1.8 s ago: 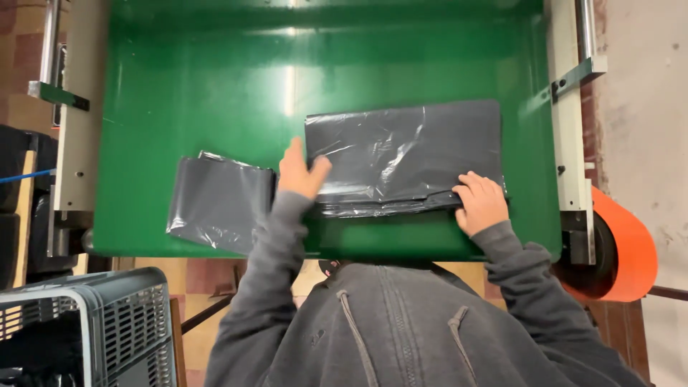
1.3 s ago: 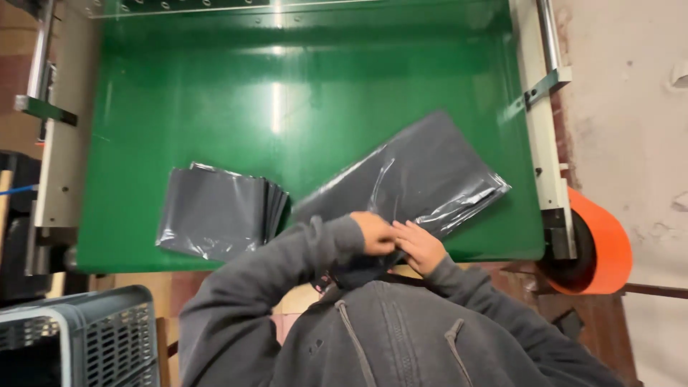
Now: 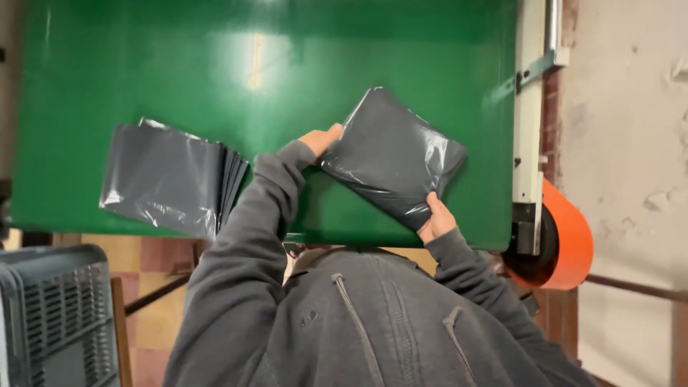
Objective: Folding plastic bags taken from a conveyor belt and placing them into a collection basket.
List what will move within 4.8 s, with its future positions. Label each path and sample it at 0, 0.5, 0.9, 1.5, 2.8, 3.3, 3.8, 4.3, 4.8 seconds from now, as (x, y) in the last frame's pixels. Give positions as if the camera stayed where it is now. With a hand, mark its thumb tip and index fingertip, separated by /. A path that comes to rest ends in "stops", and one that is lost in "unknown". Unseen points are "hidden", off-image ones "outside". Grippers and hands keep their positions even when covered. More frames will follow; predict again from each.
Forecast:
black plastic bag bundle: (394, 154) (440, 181) (252, 145) (249, 181) outside outside outside stops
black plastic bag bundle: hidden hidden hidden hidden hidden hidden outside (63, 180) outside
black plastic bag bundle: hidden hidden hidden hidden hidden hidden (279, 131) (337, 158) (348, 125)
left hand: (355, 131)/(341, 150) (351, 190)/(348, 181) (118, 171)/(108, 173) (134, 198)/(130, 191) outside outside (27, 357)/(60, 350) (81, 283)/(99, 269) outside
right hand: (430, 192)/(419, 190) (441, 204)/(447, 199) (263, 185)/(268, 171) (232, 174)/(227, 142) outside outside (266, 280)/(264, 274) (326, 274)/(314, 279) (345, 287)/(333, 233)

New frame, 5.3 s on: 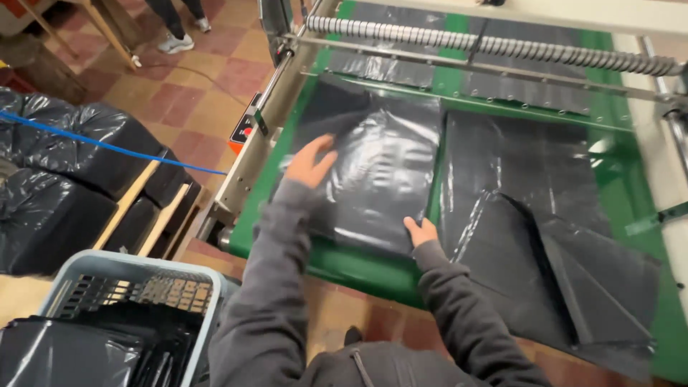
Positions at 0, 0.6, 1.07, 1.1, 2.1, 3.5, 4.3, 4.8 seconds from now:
black plastic bag bundle: (371, 172) (354, 175) (352, 174) (353, 172) (360, 200) (403, 208) stops
black plastic bag bundle: (537, 231) (537, 231) (537, 231) (537, 231) (537, 231) (507, 227) (495, 218) (481, 218)
left hand: (336, 156)/(327, 139) (284, 233)/(276, 246) (287, 196)/(280, 199) (287, 196)/(280, 198) (285, 183)/(295, 181) (459, 214)/(454, 190) (537, 164)/(533, 158) (463, 156)/(450, 154)
right hand: (400, 221)/(409, 225) (409, 220)/(416, 222) (411, 146)/(424, 143) (407, 137)/(421, 128) (410, 249)/(399, 233) (547, 296)/(570, 270) (616, 203)/(628, 203) (563, 124)/(565, 114)

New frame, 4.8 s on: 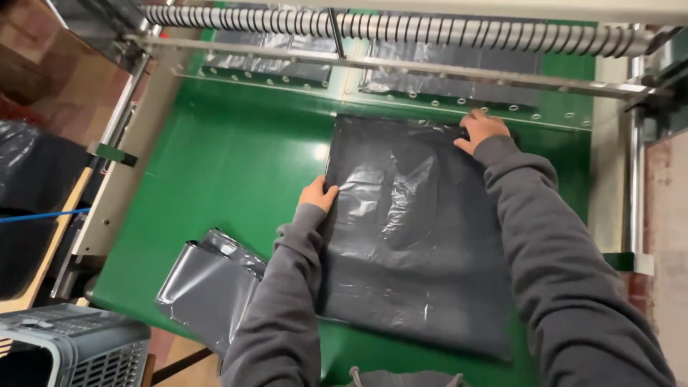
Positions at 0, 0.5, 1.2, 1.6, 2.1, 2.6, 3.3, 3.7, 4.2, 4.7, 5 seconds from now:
black plastic bag bundle: (414, 226) (435, 229) (419, 257) (465, 303) (501, 298) (438, 310) (302, 247) (297, 269) (258, 271) (45, 372) outside
left hand: (338, 187)/(329, 183) (361, 180)/(385, 193) (354, 305)/(355, 287) (446, 309)/(440, 312) (452, 275)/(430, 261) (341, 329)/(338, 315) (242, 256)/(244, 253) (227, 260)/(237, 260) (248, 248)/(216, 234) outside outside
right hand: (457, 141)/(464, 125) (460, 169)/(461, 151) (419, 322)/(417, 292) (459, 378)/(442, 357) (529, 335)/(517, 334) (496, 311)/(495, 283) (336, 261)/(348, 269) (338, 271)/(348, 264) (256, 332)/(243, 298) (160, 310)/(163, 302) outside

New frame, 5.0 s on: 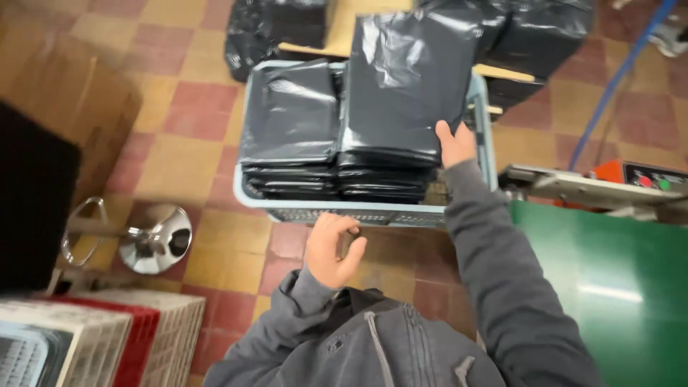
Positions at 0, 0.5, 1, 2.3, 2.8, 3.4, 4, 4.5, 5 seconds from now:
black plastic bag bundle: (409, 86) (404, 106) stops
black plastic bag bundle: hidden hidden outside outside outside (649, 378) (640, 376) (618, 363) outside
left hand: (368, 239)/(364, 221) (424, 293)/(397, 294) outside (558, 362)/(555, 357) outside (581, 282)/(565, 267) (593, 287)/(586, 274) outside/(670, 363) (641, 276)/(629, 286)
right hand: (439, 125)/(446, 121) (463, 288)/(454, 283) outside outside outside outside outside outside outside

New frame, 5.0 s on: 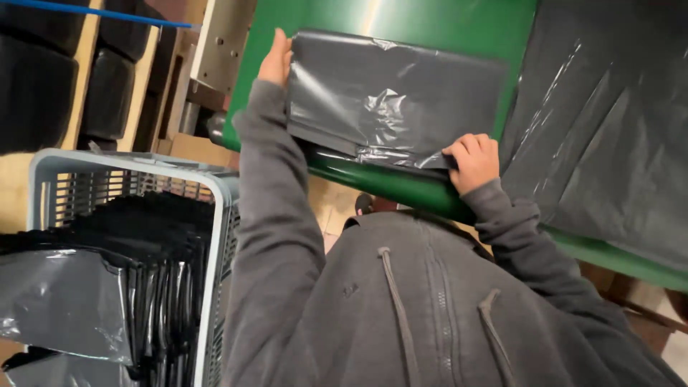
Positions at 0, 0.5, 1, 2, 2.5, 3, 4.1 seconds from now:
black plastic bag bundle: (396, 105) (394, 105) (382, 115) (411, 120) stops
black plastic bag bundle: (607, 129) (607, 129) (607, 129) (631, 117) (647, 42) (603, 68) (666, 123)
left hand: (282, 38)/(301, 39) (329, 157)/(323, 157) (316, 120)/(317, 110) (485, 170)/(467, 165) (486, 78)/(471, 72) (543, 126)/(535, 93) (563, 112)/(530, 83)
right hand: (453, 164)/(447, 154) (352, 169)/(351, 132) (415, 145)/(412, 142) (670, 149)/(687, 137) outside outside (680, 191)/outside

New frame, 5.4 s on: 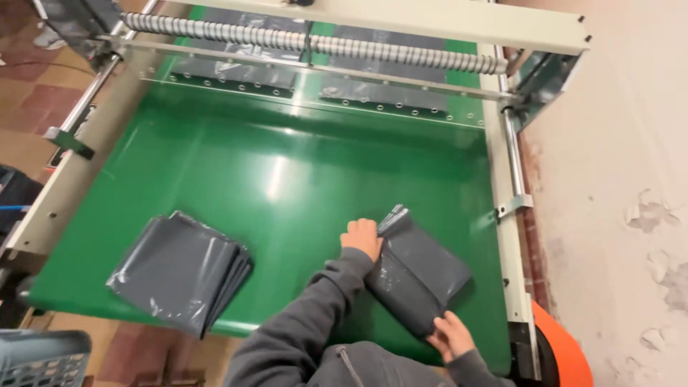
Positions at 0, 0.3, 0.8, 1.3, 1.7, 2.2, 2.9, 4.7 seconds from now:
black plastic bag bundle: (419, 274) (401, 306) (179, 291) (151, 337) outside outside outside hidden
left hand: (382, 240)/(372, 230) (345, 307)/(339, 295) (172, 261)/(157, 259) (160, 287)/(158, 275) outside outside outside (74, 321)/(89, 326)
right hand: (438, 319)/(435, 309) (429, 303)/(431, 282) (251, 304)/(261, 287) (239, 275)/(235, 244) outside outside outside (468, 312)/(432, 279)

